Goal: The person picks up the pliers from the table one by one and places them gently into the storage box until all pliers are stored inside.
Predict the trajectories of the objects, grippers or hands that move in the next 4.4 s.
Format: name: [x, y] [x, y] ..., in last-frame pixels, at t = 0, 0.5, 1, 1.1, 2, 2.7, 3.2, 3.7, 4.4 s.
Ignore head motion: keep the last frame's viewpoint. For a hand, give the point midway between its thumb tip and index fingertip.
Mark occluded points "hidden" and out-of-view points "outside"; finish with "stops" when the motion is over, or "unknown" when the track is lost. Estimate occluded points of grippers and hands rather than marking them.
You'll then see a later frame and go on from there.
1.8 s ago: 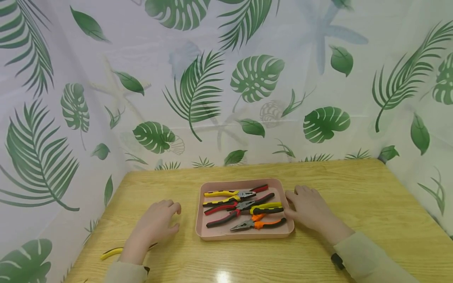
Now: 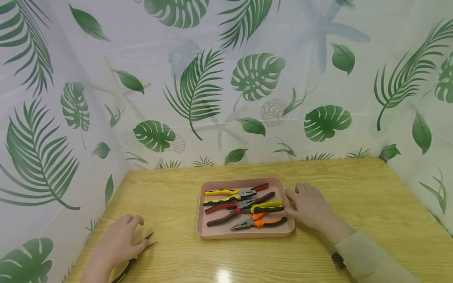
yellow and black needle-nose pliers: [133, 256] [133, 256] [133, 256] [133, 256] [133, 252] [134, 252] [134, 253] [135, 251] [138, 246]
left hand: [160, 227] [157, 231] [154, 237] [154, 238] [149, 247] [149, 248] [148, 247] [148, 245] [150, 241]

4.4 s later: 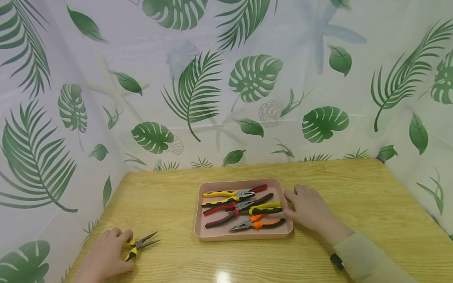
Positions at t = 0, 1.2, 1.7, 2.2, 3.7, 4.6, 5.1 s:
yellow and black needle-nose pliers: [134, 248] [145, 237] [154, 232] [158, 231] [176, 225] [189, 222] [195, 221]
left hand: [148, 243] [158, 231] [165, 228] [169, 226] [184, 219] [197, 217] [202, 217]

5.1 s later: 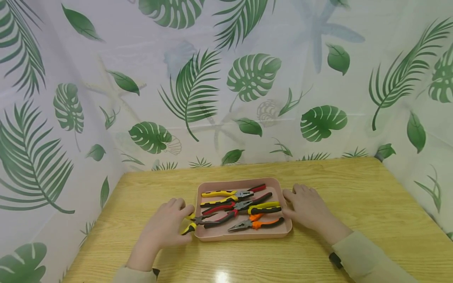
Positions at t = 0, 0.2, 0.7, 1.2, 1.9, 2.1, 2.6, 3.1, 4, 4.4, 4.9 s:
yellow and black needle-nose pliers: [193, 222] [196, 222] [202, 220] [206, 217] [215, 215] [218, 214] [226, 213] [232, 212] [239, 208] stops
left hand: [200, 217] [205, 216] [212, 213] [214, 212] [220, 209] [224, 208] [230, 208] [236, 207] [244, 202] [246, 202] [247, 204]

